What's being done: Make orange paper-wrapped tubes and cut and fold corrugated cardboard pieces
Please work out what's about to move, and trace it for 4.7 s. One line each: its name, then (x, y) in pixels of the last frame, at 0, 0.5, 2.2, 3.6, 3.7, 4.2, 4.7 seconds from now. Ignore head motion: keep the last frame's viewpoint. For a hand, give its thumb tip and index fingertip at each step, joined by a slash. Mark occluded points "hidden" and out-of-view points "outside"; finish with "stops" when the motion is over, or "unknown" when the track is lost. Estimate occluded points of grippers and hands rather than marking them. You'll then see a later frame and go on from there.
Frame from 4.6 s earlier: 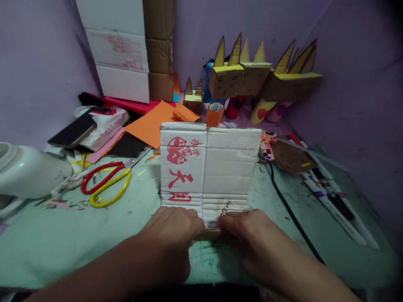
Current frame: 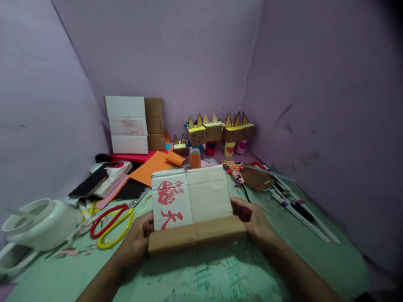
white cardboard sheet with red Chinese characters: (192, 210) (195, 218) (207, 240) (201, 222) (200, 220) stops
left hand: (169, 240)/(176, 216) (174, 244)/(178, 224) (182, 300)/(197, 272) (192, 270)/(192, 281) (193, 266)/(190, 274) (191, 254)/(196, 259) (195, 252)/(197, 253)

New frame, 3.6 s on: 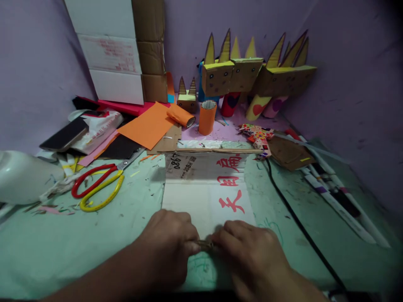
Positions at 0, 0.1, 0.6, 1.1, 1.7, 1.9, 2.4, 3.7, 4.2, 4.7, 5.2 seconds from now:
white cardboard sheet with red Chinese characters: (205, 197) (204, 193) (205, 195) (204, 195) (203, 190) (204, 184) (205, 190) (205, 182) (205, 180) (204, 186) (205, 198)
left hand: (189, 247)/(187, 259) (190, 242)/(186, 251) (189, 230)/(194, 233) (195, 236)/(197, 234) (197, 242)/(201, 233) (200, 242)/(206, 227) (191, 239)/(202, 235) (195, 223)/(204, 205) (194, 219)/(199, 212) (185, 227)/(195, 217) (180, 242)/(190, 238)
right hand: (222, 246)/(214, 249) (217, 235)/(212, 240) (244, 256)/(228, 249) (230, 248)/(210, 230) (226, 238)/(211, 224) (227, 233)/(214, 219) (229, 237)/(212, 228) (207, 226)/(208, 196) (207, 224)/(212, 212) (215, 224)/(212, 217) (217, 232)/(212, 232)

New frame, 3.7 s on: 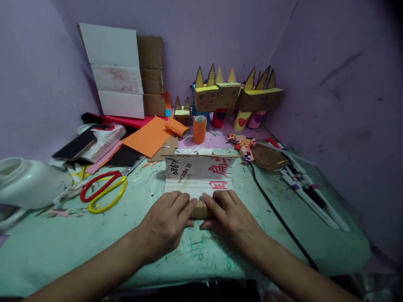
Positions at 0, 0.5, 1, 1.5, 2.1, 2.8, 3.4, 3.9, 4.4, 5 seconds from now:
white cardboard sheet with red Chinese characters: (199, 183) (199, 181) (198, 186) (199, 197) (198, 194) (199, 192) (197, 188) (203, 180) (197, 177) (196, 167)
left hand: (191, 217)/(198, 201) (190, 215)/(195, 210) (182, 221)/(191, 212) (179, 235)/(188, 232) (191, 226)/(196, 212) (189, 215)/(194, 217) (186, 200)/(189, 201) (187, 191)/(192, 191) (190, 197)/(196, 197) (197, 174)/(192, 177)
right hand: (202, 222)/(202, 195) (201, 216)/(206, 209) (208, 218)/(206, 212) (210, 225)/(207, 226) (208, 217)/(206, 215) (204, 214)/(210, 219) (201, 200)/(205, 208) (206, 202)/(197, 197) (200, 192)/(197, 194) (198, 164)/(202, 169)

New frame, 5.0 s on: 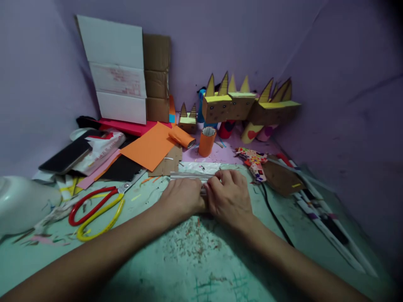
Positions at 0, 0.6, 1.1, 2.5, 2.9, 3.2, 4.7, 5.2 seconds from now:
white cardboard sheet with red Chinese characters: (203, 186) (201, 189) (198, 193) (202, 205) (204, 237) (192, 219) (203, 239) (201, 237)
left hand: (204, 195)/(198, 196) (194, 178)/(198, 158) (199, 165)/(191, 146) (193, 184)/(194, 171) (177, 188)/(172, 191) (152, 227)/(150, 219) (163, 295)/(174, 292) (155, 282)/(171, 279)
right hand: (206, 184)/(209, 189) (201, 194)/(199, 170) (203, 175)/(204, 162) (218, 208)/(214, 204) outside/(211, 295) (254, 231)/(243, 234) (266, 296)/(248, 288) outside/(247, 298)

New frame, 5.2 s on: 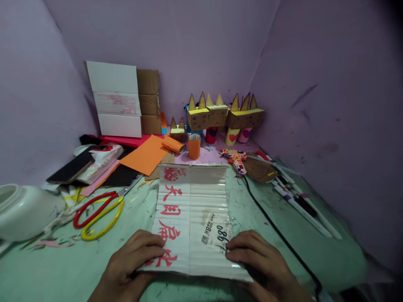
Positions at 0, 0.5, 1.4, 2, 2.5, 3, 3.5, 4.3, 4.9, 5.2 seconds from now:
white cardboard sheet with red Chinese characters: (192, 221) (192, 218) (191, 216) (191, 211) (190, 207) (190, 205) (189, 202) (190, 200) (189, 194) (187, 192)
left hand: (154, 265)/(167, 255) (158, 263)/(166, 253) (158, 260)/(163, 256) (158, 246)/(161, 250) (162, 219)/(156, 239) (166, 213)/(157, 233) (143, 219)/(158, 212) (149, 212)/(161, 206) (149, 212)/(159, 212) (152, 209)/(158, 209)
right hand: (244, 270)/(230, 261) (240, 268)/(229, 257) (241, 264)/(230, 256) (237, 246)/(231, 254) (227, 222)/(226, 215) (236, 230)/(217, 221) (228, 216)/(215, 210) (231, 214)/(220, 206) (228, 204)/(221, 203) (226, 201)/(219, 200)

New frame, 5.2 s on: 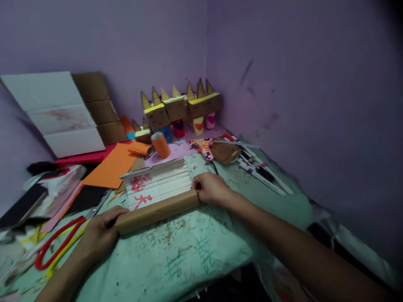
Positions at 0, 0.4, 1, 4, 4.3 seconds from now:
white cardboard sheet with red Chinese characters: (159, 195) (167, 185) (165, 186) (158, 209) (164, 220)
left hand: (122, 224)/(131, 220) (161, 212)/(166, 190) (164, 209)/(171, 190) (110, 239)/(123, 254) (138, 269)/(129, 296)
right hand: (199, 192)/(193, 193) (198, 193)/(191, 192) (199, 184)/(192, 183) (207, 192)/(206, 195) (193, 197)/(197, 195)

